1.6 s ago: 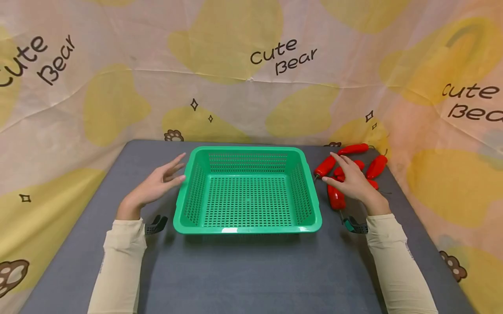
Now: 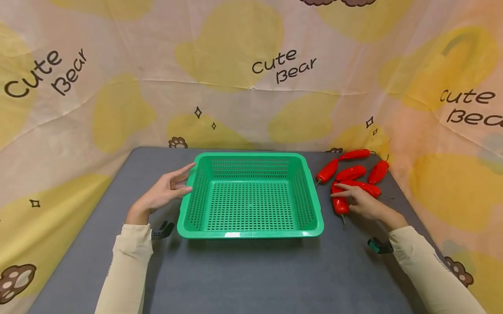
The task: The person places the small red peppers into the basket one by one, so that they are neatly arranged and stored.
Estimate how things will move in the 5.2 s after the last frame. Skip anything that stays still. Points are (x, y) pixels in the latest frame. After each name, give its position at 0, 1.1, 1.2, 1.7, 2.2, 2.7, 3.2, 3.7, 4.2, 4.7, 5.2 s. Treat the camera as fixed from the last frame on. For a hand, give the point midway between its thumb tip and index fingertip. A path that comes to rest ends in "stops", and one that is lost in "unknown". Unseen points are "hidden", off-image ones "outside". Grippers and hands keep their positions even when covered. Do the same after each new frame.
small red pepper: (340, 200) (339, 196) (340, 194) (350, 179) (358, 165) (346, 161) (316, 158) (284, 160) (264, 161) (251, 160) (237, 171)
right hand: (338, 203) (332, 198) (333, 195) (346, 176) (362, 156) (346, 153) (317, 149) (283, 151) (263, 151) (250, 151) (236, 161)

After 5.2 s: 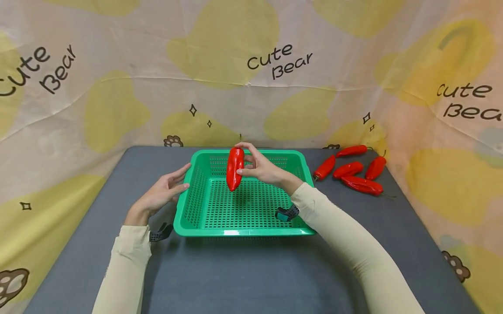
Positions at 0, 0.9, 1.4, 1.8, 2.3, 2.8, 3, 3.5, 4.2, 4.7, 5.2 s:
small red pepper: (234, 168) (220, 179) (214, 184) (211, 195) stops
right hand: (233, 159) (217, 170) (213, 175) (209, 185) (208, 185) (209, 193) (209, 191) (209, 190) (212, 180) (222, 162) (250, 139)

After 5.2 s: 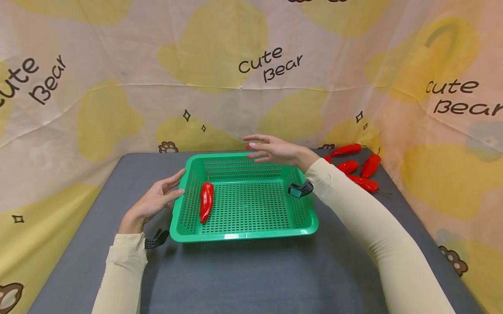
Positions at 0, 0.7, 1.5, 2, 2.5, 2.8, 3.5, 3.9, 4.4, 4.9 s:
small red pepper: (327, 160) (327, 160) (327, 160) (321, 170) (327, 175) (329, 176) (321, 174) (319, 173) (323, 164) (325, 155)
small red pepper: (347, 167) (347, 167) (347, 167) (347, 167) (343, 176) (343, 177) hidden hidden hidden (344, 168)
right hand: (244, 142) (291, 128) (321, 142) (318, 163) (322, 171) (325, 170) (321, 172) (321, 173) (321, 160) (320, 147)

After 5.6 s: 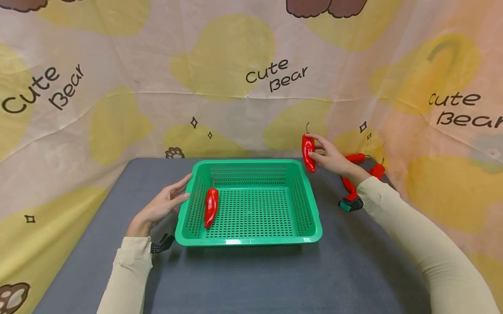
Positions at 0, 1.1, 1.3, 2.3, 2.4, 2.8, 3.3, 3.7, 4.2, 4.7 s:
small red pepper: (308, 153) (262, 155) (254, 158) (228, 180) (227, 185) (228, 191) (231, 202) (231, 206) (229, 209) (227, 209)
right hand: (304, 144) (258, 147) (250, 150) (222, 173) (220, 177) (220, 186) (223, 198) stops

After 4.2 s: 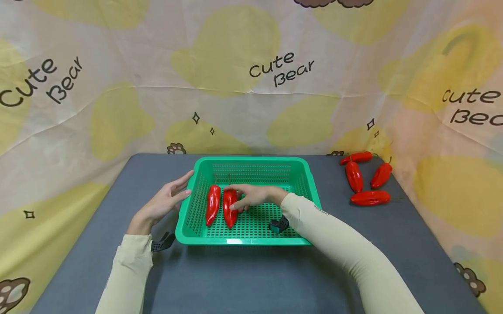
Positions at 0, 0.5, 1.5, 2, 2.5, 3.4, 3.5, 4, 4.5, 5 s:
right hand: (223, 200) (223, 198) (221, 196) (222, 196) (225, 190) (238, 164) (241, 159) (267, 149) (290, 160) (315, 162)

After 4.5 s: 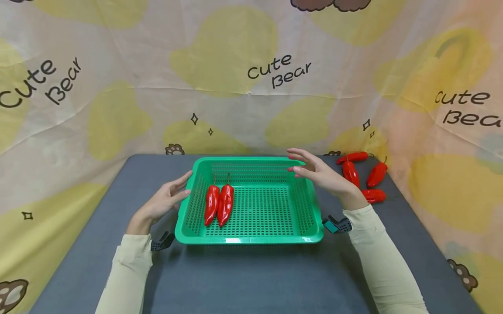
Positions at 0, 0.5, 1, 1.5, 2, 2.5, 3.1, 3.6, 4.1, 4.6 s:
right hand: (287, 160) (313, 162) (325, 162) (334, 161) (346, 168) (363, 175) (378, 180) (381, 187) (376, 194) (380, 193)

